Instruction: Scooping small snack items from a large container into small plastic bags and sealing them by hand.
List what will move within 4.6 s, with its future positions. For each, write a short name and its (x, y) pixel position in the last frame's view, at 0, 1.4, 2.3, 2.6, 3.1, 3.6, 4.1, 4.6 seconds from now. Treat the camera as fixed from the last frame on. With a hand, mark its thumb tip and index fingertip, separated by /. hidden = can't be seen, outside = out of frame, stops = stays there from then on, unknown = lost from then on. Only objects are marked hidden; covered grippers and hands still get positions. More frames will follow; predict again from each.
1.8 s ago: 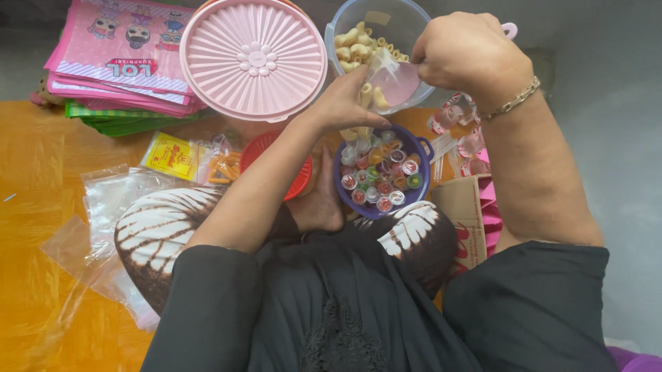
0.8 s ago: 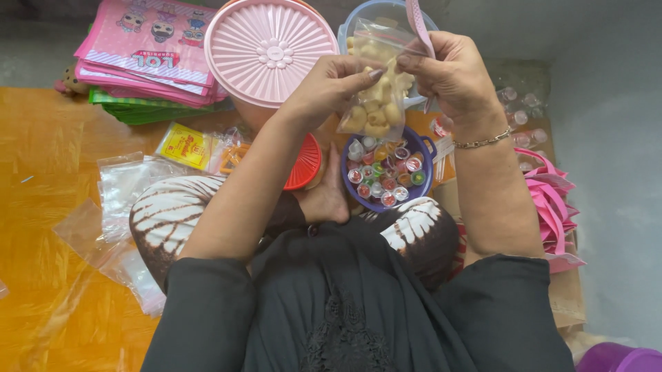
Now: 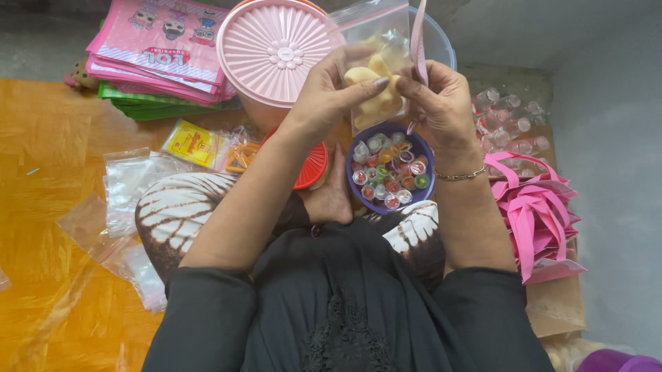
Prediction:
pink plastic rice spoon: (420, 57) (380, 70) (437, 28) (408, 49) (390, 65) (408, 60) (435, 57) (461, 53)
small clear zip bag of snacks: (374, 72) (350, 126) (352, 94) (354, 76) (354, 69) (360, 68) (376, 62) (392, 66)
left hand: (376, 87)/(374, 54) (357, 115)/(349, 115) (356, 123)/(340, 69) (362, 104)/(343, 57) (363, 97)/(345, 52) (378, 99)/(349, 51) (383, 90)/(360, 50) (395, 90)/(378, 54)
right hand: (403, 86)/(409, 79) (379, 93)/(380, 85) (433, 48)/(436, 33) (422, 59)/(417, 56) (403, 70)/(398, 78) (428, 65)/(416, 68) (454, 65)/(442, 59) (485, 58)/(468, 49)

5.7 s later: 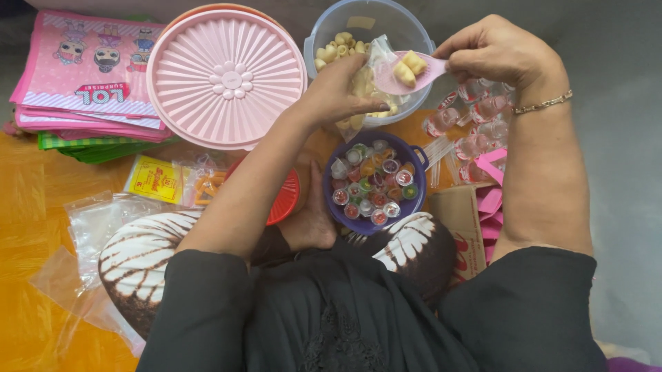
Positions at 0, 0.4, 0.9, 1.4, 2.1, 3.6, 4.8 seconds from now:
pink plastic rice spoon: (428, 68) (442, 44) (485, 16) (435, 30) (384, 60) (393, 87) (374, 61)
small clear zip bag of snacks: (369, 88) (384, 84) (383, 64) (387, 102) (369, 134) (356, 132) (358, 100)
left hand: (381, 111)/(365, 63) (389, 112)/(374, 63) (396, 93)/(368, 50) (400, 92)/(400, 71) (379, 105)/(376, 71) (352, 108)/(360, 82) (359, 128)/(330, 55)
right hand: (455, 67)/(437, 66) (453, 42)/(455, 27) (447, 34)/(474, 34) (423, 58)/(417, 29) (402, 97)/(398, 75) (398, 108)/(404, 105) (369, 82)/(374, 85)

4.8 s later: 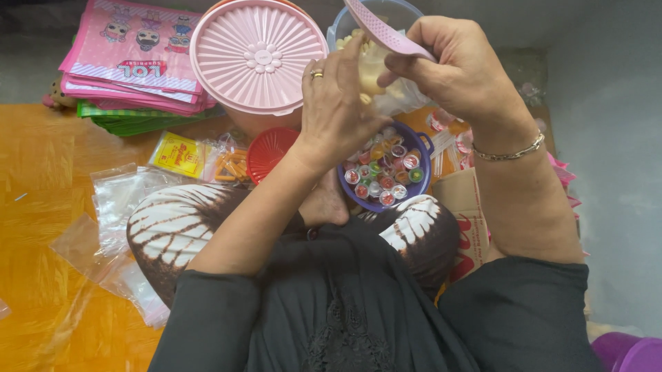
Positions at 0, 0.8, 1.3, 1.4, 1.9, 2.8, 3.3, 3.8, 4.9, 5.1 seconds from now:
pink plastic rice spoon: (401, 42) (387, 64) (376, 83) (374, 81) (386, 62) (447, 89) (451, 83) (435, 87) (454, 53) (457, 57)
small clear zip bag of snacks: (380, 83) (325, 79) (328, 82) (330, 81) (333, 82) (371, 89) (376, 94) (385, 104) (403, 95) (405, 103)
left hand: (375, 113)/(355, 37) (316, 104)/(295, 47) (321, 106)/(300, 52) (322, 106)/(302, 53) (324, 106)/(304, 53) (358, 124)/(358, 61) (370, 123)/(365, 71) (387, 138)/(375, 69) (412, 109)/(409, 68) (397, 83)/(409, 71)
right hand: (395, 63)/(399, 66) (401, 76)/(399, 70) (390, 90)/(384, 87) (387, 89)/(382, 87) (400, 76)/(392, 65) (475, 95)/(458, 82) (478, 86)/(462, 79) (467, 89)/(452, 77) (435, 85)/(435, 78) (444, 83)/(436, 73)

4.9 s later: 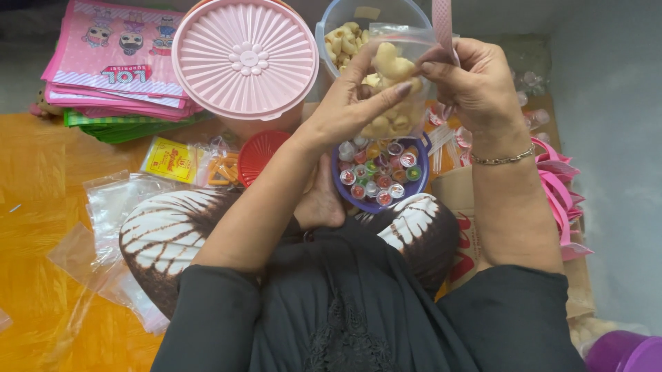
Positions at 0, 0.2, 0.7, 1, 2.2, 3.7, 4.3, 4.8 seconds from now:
pink plastic rice spoon: (445, 36) (448, 40) (430, 55) (436, 57) (450, 56) (432, 55) (365, 88) (322, 56)
small clear zip bag of snacks: (394, 83) (396, 90) (393, 92) (393, 78) (400, 108) (364, 118) (329, 128) (202, 109)
left hand: (404, 96)/(399, 54) (388, 70)/(400, 58) (380, 60)/(383, 45) (394, 98)/(392, 53) (392, 86)/(399, 72) (371, 100)/(377, 96) (330, 98)/(334, 94) (188, 80)/(194, 81)
right hand: (427, 70)/(427, 64) (435, 68)/(427, 58) (417, 101)/(416, 69) (416, 111)/(416, 72) (423, 95)/(425, 75) (411, 78)/(418, 79) (338, 119)/(346, 100) (319, 70)/(327, 73)

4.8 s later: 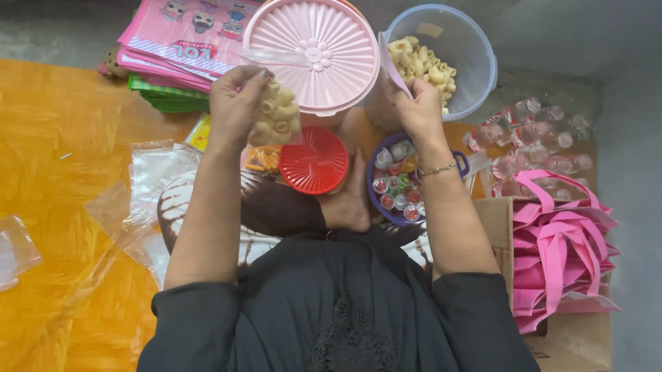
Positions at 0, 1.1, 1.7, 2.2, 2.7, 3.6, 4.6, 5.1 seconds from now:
pink plastic rice spoon: (395, 72) (518, 90) (496, 75) (446, 49) (444, 52) (429, 101) stops
small clear zip bag of snacks: (274, 103) (394, 99) (413, 121) (413, 123) (412, 127) (346, 171) (253, 216) (261, 214)
round pink ribbed lid: (312, 55) (455, 73) (445, 55) (450, 53) (446, 57) (418, 79) stops
left hand: (269, 74)/(273, 75) (397, 79)/(401, 74) (425, 105)/(425, 100) (424, 104)/(424, 106) (421, 111)/(422, 112) (344, 155)/(349, 147) (253, 209)/(257, 209) (259, 208)/(260, 211)
right hand: (389, 85)/(394, 89) (500, 103)/(504, 107) (488, 85)/(505, 81) (433, 61)/(455, 37) (432, 64)/(452, 50) (398, 155)/(376, 131) (264, 209)/(266, 207) (267, 213)/(266, 205)

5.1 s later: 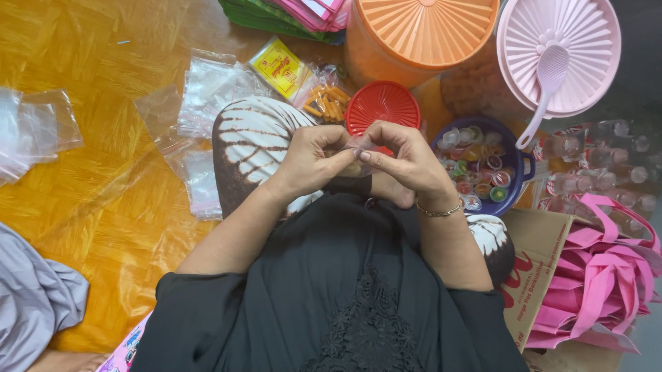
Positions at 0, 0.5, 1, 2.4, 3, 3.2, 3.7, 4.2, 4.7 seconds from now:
small clear zip bag of snacks: (354, 160) (363, 158) (370, 161) (377, 172) (402, 179) (405, 180) (402, 181) (415, 188) (401, 179)
left hand: (354, 153)/(353, 157) (366, 155)/(366, 156) (365, 150)/(367, 149) (388, 163)/(387, 151) (390, 189)/(391, 172) (391, 196)/(392, 176) (393, 201)/(395, 179) (404, 201)/(406, 186) (386, 212)/(402, 184)
right hand: (362, 161)/(361, 152) (371, 164)/(371, 156) (377, 162)/(377, 154) (401, 159)/(403, 152) (414, 184)/(418, 164) (421, 186)/(422, 171) (416, 193)/(415, 166) (409, 192)/(432, 165) (443, 162)/(440, 173)

